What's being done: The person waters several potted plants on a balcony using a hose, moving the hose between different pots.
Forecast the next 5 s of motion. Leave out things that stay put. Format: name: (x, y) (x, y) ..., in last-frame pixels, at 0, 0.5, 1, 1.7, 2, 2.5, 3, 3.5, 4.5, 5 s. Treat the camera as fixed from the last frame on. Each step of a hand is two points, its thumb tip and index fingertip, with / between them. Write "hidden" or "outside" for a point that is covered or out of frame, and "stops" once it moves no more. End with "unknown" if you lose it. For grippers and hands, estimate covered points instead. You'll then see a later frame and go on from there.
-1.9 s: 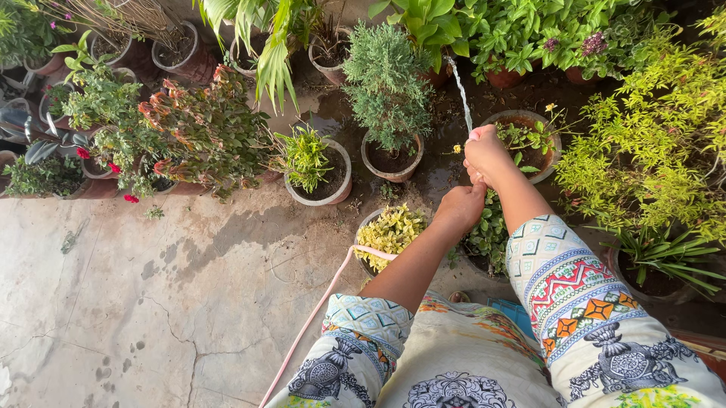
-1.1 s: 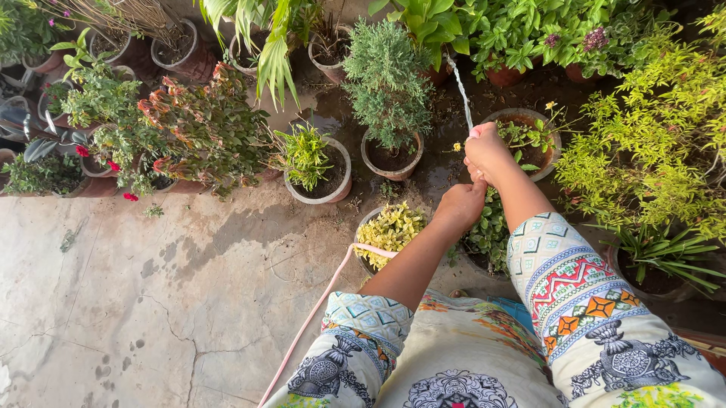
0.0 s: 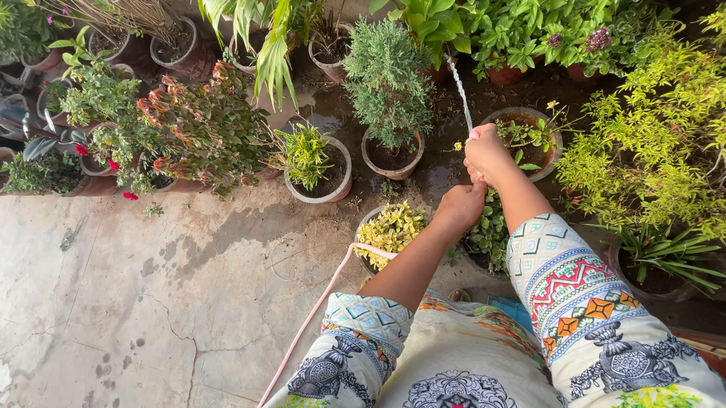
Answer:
pale pink garden hose: (340, 269) (341, 268) (341, 267) (341, 268) (340, 268) (343, 267) (347, 261) (472, 125) (481, 138) (485, 163)
left hand: (483, 178)/(482, 206) (483, 179)/(481, 211) (483, 179)/(481, 213) (485, 177)/(481, 201) (485, 176)/(481, 204) (485, 178)/(482, 208) (476, 174)/(473, 204) (463, 173)/(461, 200) (464, 186)/(455, 216) (465, 205)/(451, 235)
right hand: (471, 142)/(473, 134) (470, 140)/(474, 135) (471, 141)/(474, 134) (471, 141)/(475, 133) (474, 142)/(477, 131) (474, 138)/(478, 131) (468, 135)/(472, 127) (468, 132)/(476, 123) (480, 145)/(488, 137) (480, 172)/(491, 162)

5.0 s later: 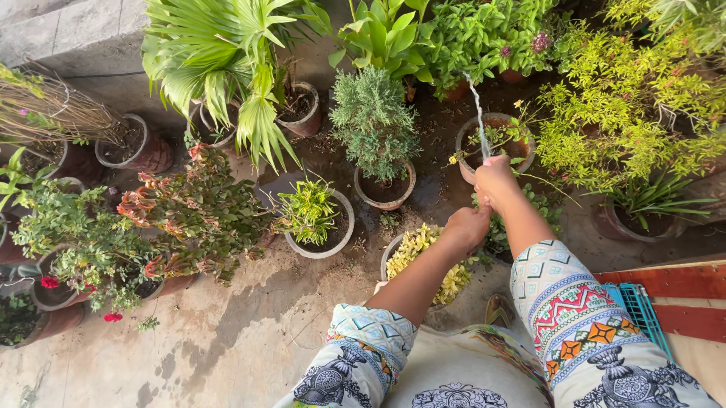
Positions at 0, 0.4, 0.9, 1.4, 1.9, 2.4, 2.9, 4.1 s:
pale pink garden hose: (488, 162) (376, 293) (378, 309) (404, 354) outside (488, 312) outside (494, 319)
left hand: (490, 203)/(485, 234) (500, 246)/(492, 278) (493, 275)/(488, 303) (497, 327)/(495, 360) (516, 358)/(512, 393) (495, 372)/(491, 403) (481, 375)/(475, 406) (490, 375)/(481, 406)
right hand: (482, 173)/(486, 161) (493, 221)/(501, 209) (487, 241)/(495, 228) (489, 278)/(493, 267) (510, 301)/(514, 294) (484, 309)/(489, 301) (474, 312)/(478, 306) (491, 316)/(496, 309)

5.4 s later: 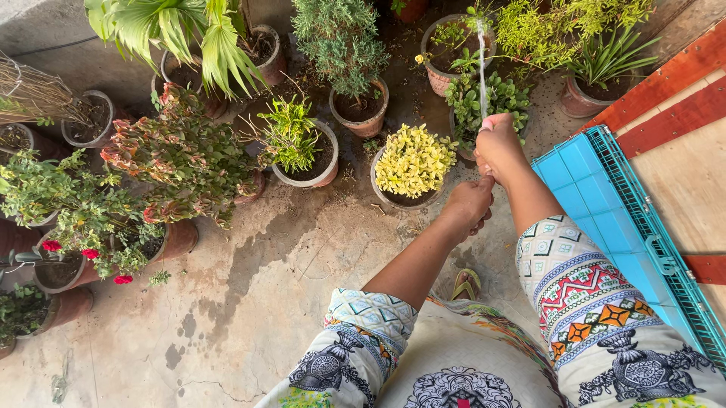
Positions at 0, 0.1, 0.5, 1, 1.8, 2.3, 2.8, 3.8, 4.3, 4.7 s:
right hand: (483, 132)/(487, 123) (482, 134)/(487, 127) (485, 143)/(490, 133) (484, 141)/(485, 132) (480, 146)/(484, 134) (481, 144)/(484, 132) (479, 143)/(483, 133) (479, 144)/(482, 134) (483, 146)/(490, 135) (484, 150)/(489, 137)

